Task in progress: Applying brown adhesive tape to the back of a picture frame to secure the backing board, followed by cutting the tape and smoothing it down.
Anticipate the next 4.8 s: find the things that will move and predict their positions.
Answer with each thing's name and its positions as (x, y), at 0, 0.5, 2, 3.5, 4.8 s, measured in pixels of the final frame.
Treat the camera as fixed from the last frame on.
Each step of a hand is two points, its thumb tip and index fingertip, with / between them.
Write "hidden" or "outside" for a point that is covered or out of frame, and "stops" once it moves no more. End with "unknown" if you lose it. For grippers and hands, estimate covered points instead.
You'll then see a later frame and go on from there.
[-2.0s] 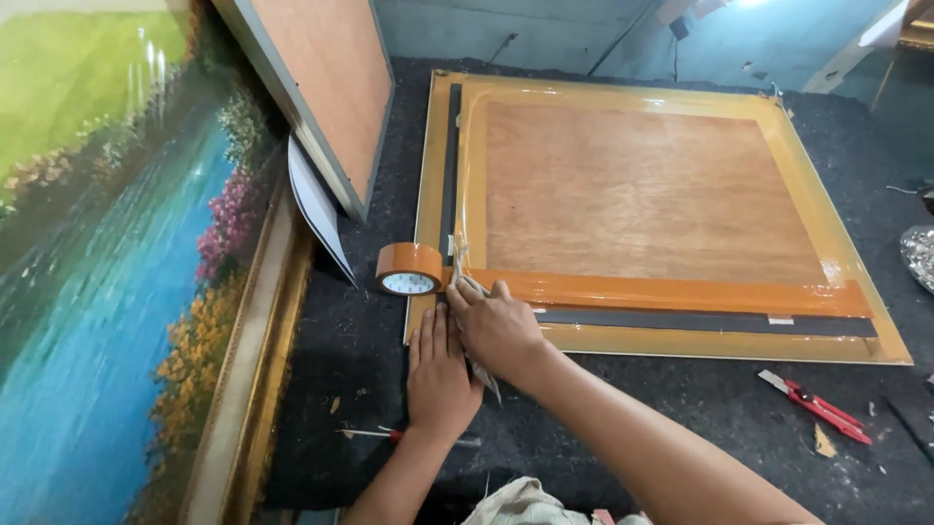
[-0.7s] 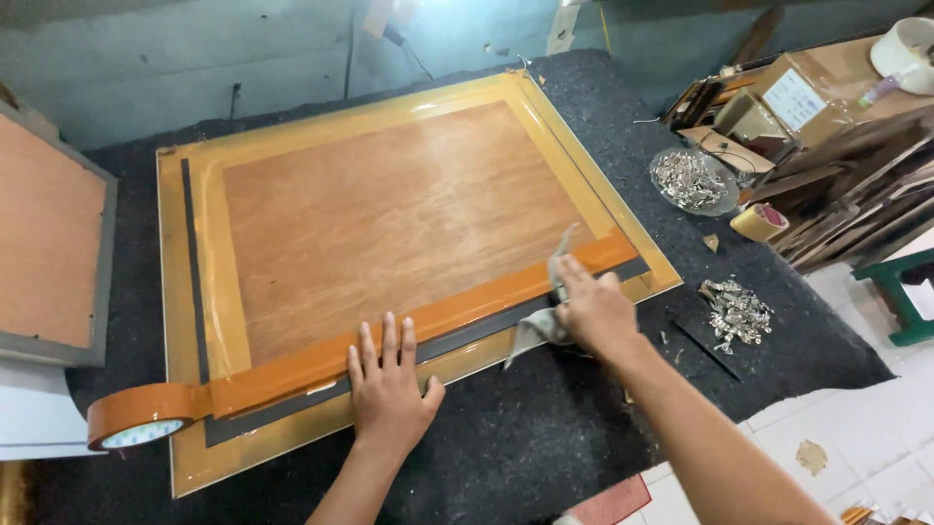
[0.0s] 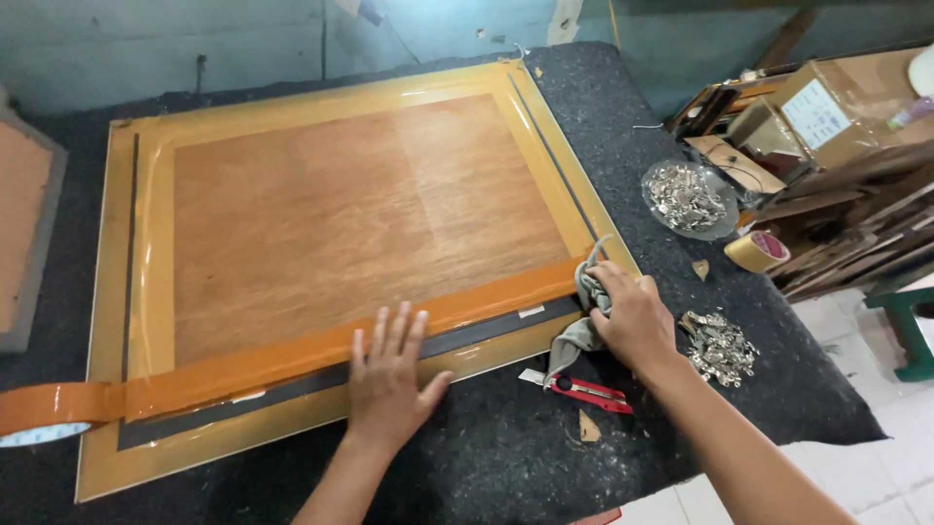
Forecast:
grey cloth rag: (582, 318) (446, 351) (240, 391) (150, 415) (557, 341)
left hand: (451, 376)/(423, 313) (407, 408)/(348, 327) (271, 453)/(190, 400) (213, 475)/(136, 440) (452, 394)/(420, 320)
right hand: (597, 311)/(593, 268) (457, 368)/(436, 322) (247, 408)/(226, 392) (127, 440)/(123, 411) (591, 295)/(586, 259)

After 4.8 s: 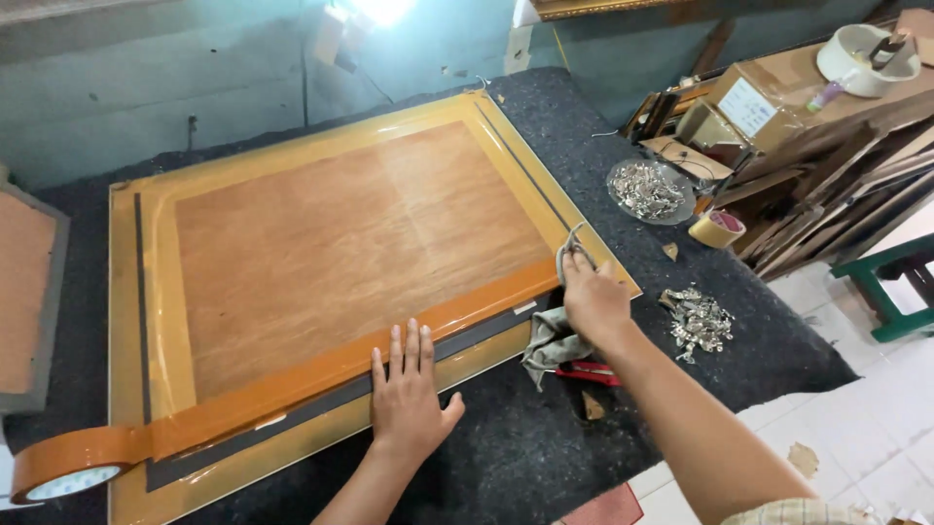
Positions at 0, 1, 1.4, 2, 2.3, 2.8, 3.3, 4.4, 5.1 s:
grey cloth rag: (553, 332) (496, 345) (562, 320) (562, 319) (572, 306) (540, 319) (356, 377) (405, 482) (392, 496)
left hand: (463, 395)/(426, 327) (465, 398)/(444, 328) (466, 398)/(444, 328) (516, 374)/(502, 304) (531, 360)/(518, 290) (505, 377)/(493, 305) (276, 477)/(212, 445) outside/(324, 499) (404, 430)/(393, 383)
right hand: (577, 284)/(568, 254) (504, 328)/(482, 313) (583, 297)/(559, 282) (596, 302)/(569, 274) (597, 274)/(577, 247) (549, 322)/(530, 286) (330, 427)/(283, 398) (404, 443)/(405, 426) (568, 406)/(582, 420)

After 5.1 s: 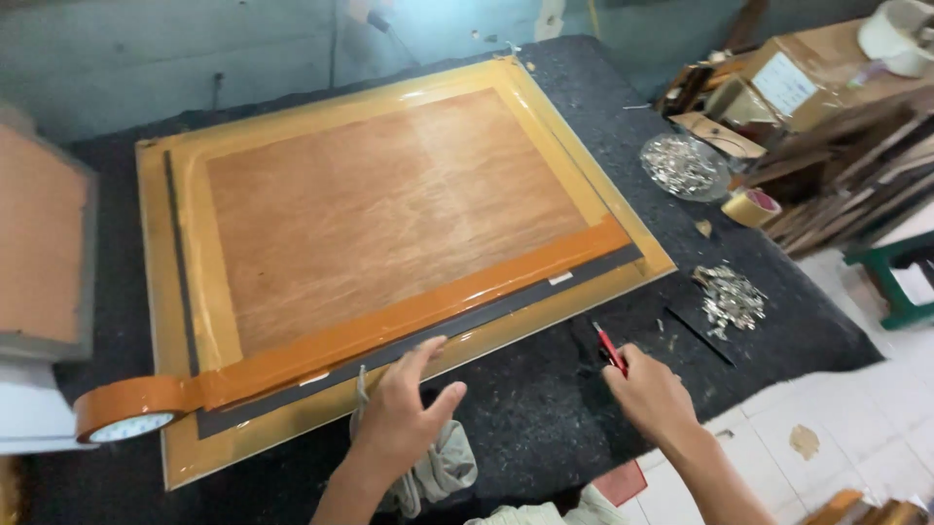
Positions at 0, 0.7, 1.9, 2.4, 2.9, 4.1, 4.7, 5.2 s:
brown adhesive tape roll: (130, 410) (128, 406) (85, 424) (101, 480) (72, 524) (369, 400) (527, 316) (513, 302)
red utility knife: (611, 350) (258, 412) (215, 483) (172, 357) (152, 365) (404, 449) stops
left hand: (460, 384)/(444, 340) (163, 390)/(81, 427) (92, 424)/(18, 448) (114, 477)/(38, 513) outside (398, 433)/(349, 401) (537, 338)/(526, 306) (551, 308)/(530, 280)
right hand: (612, 368)/(625, 383) (223, 410)/(236, 425) (177, 480)/(188, 503) (167, 407)/(196, 359) (164, 418)/(185, 366) (402, 373)/(411, 382) (677, 249)/(674, 253) (649, 251)/(652, 258)

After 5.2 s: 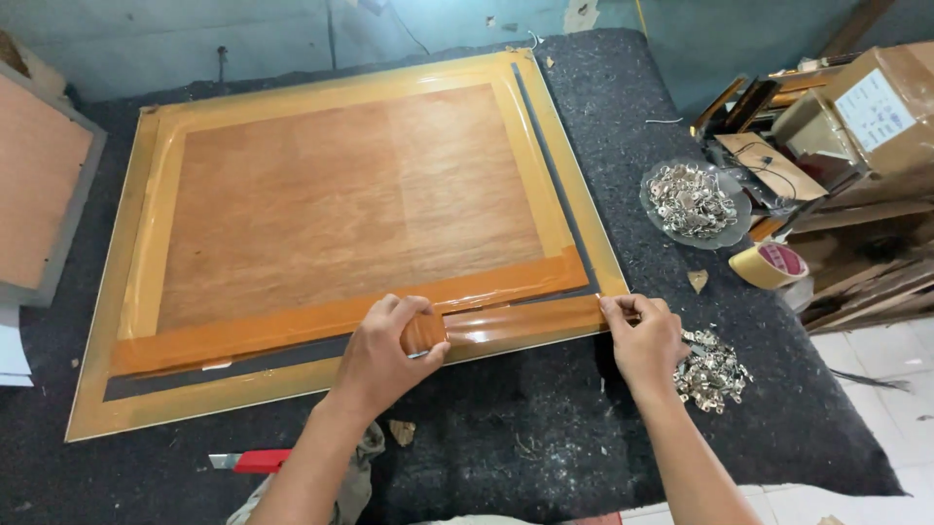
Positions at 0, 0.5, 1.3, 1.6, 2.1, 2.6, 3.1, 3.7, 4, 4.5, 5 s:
brown adhesive tape roll: (420, 332) (438, 328) (447, 323) (448, 322) (448, 319) (446, 318) (416, 331) (212, 379) (261, 364) (282, 357) (280, 361)
left hand: (446, 351)/(430, 315) (465, 341)/(446, 312) (466, 337)/(453, 307) (465, 337)/(453, 307) (468, 334)/(454, 306) (466, 332)/(452, 305) (411, 352)/(420, 304) (234, 399)/(233, 349) (269, 383)/(269, 346) (290, 379)/(287, 340) (288, 377)/(280, 341)
right hand: (607, 300)/(612, 309) (607, 295)/(613, 302) (596, 296)/(629, 266) (590, 295)/(624, 268) (603, 298)/(626, 270) (618, 291)/(632, 270) (567, 319)/(593, 286) (440, 366)/(441, 334) (369, 392)/(367, 358) (400, 369)/(406, 339) (468, 338)/(475, 320)

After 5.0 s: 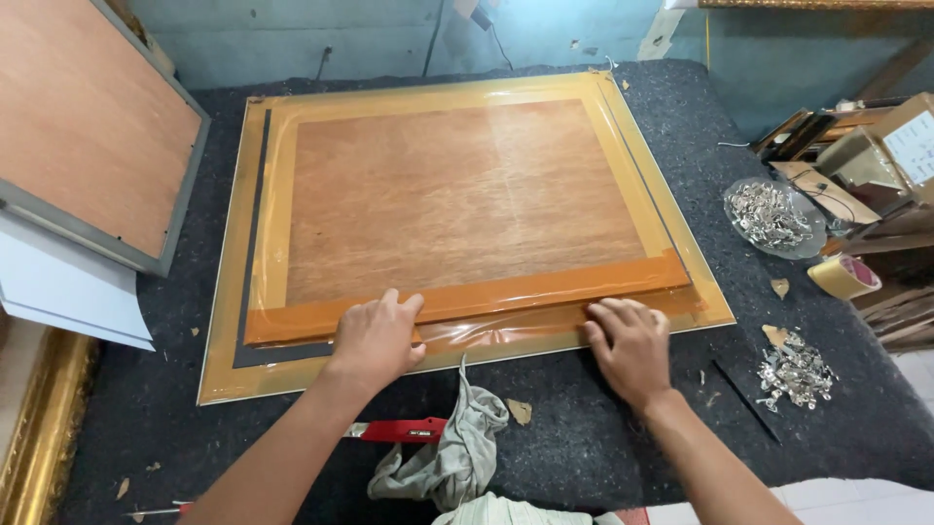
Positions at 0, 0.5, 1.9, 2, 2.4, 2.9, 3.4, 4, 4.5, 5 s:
brown adhesive tape roll: (413, 334) (406, 331) (388, 308) (375, 328) (401, 332) (412, 334) (410, 334) (402, 335) (146, 369) (150, 364)
left hand: (421, 349)/(413, 315) (416, 344)/(403, 323) (419, 336)/(406, 281) (400, 350)/(391, 311) (416, 345)/(401, 323) (422, 343)/(401, 310) (419, 341)/(399, 309) (418, 353)/(397, 315) (165, 406)/(157, 350) (165, 381)/(162, 357)
right hand: (585, 323)/(588, 307) (656, 302)/(658, 298) (624, 311)/(607, 307) (597, 316)/(582, 313) (527, 340)/(513, 333) (575, 326)/(570, 313) (514, 350)/(515, 321) (476, 345)/(476, 322) (501, 323)/(489, 317) (348, 344)/(333, 346)

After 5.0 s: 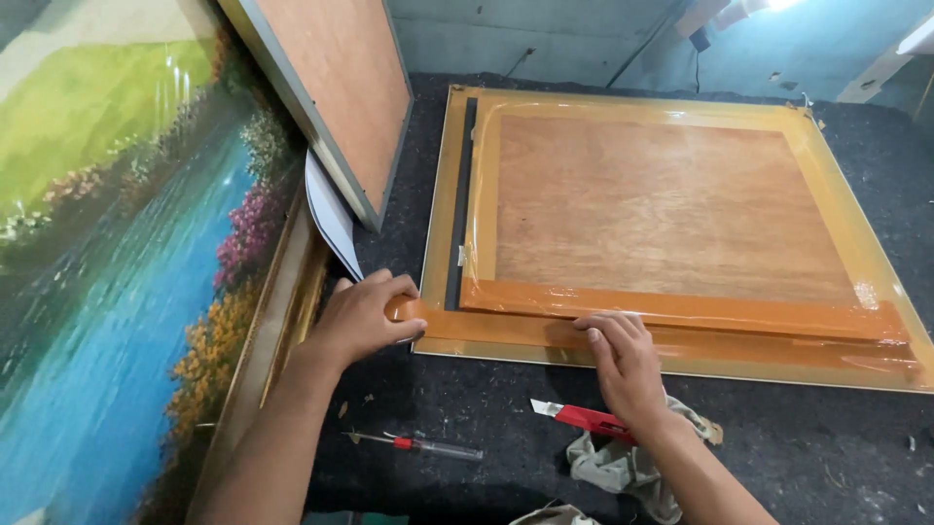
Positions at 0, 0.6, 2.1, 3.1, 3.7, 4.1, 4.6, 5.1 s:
grey cloth rag: (628, 464) (628, 464) (695, 422) (702, 389) (836, 392) (793, 360) (849, 379) (884, 395)
left hand: (423, 327)/(416, 305) (446, 316)/(447, 288) (588, 399)/(582, 347) (549, 415)/(538, 353) (647, 415)/(628, 357) (794, 392)/(782, 350) (808, 424)/(825, 367) (816, 421)/(826, 367)
right hand: (594, 330)/(574, 328) (502, 348)/(497, 336) (729, 385)/(718, 366) (714, 362)/(714, 355) (872, 379)/(881, 350) (766, 392)/(755, 356) (818, 384)/(815, 375) (851, 400)/(850, 363)

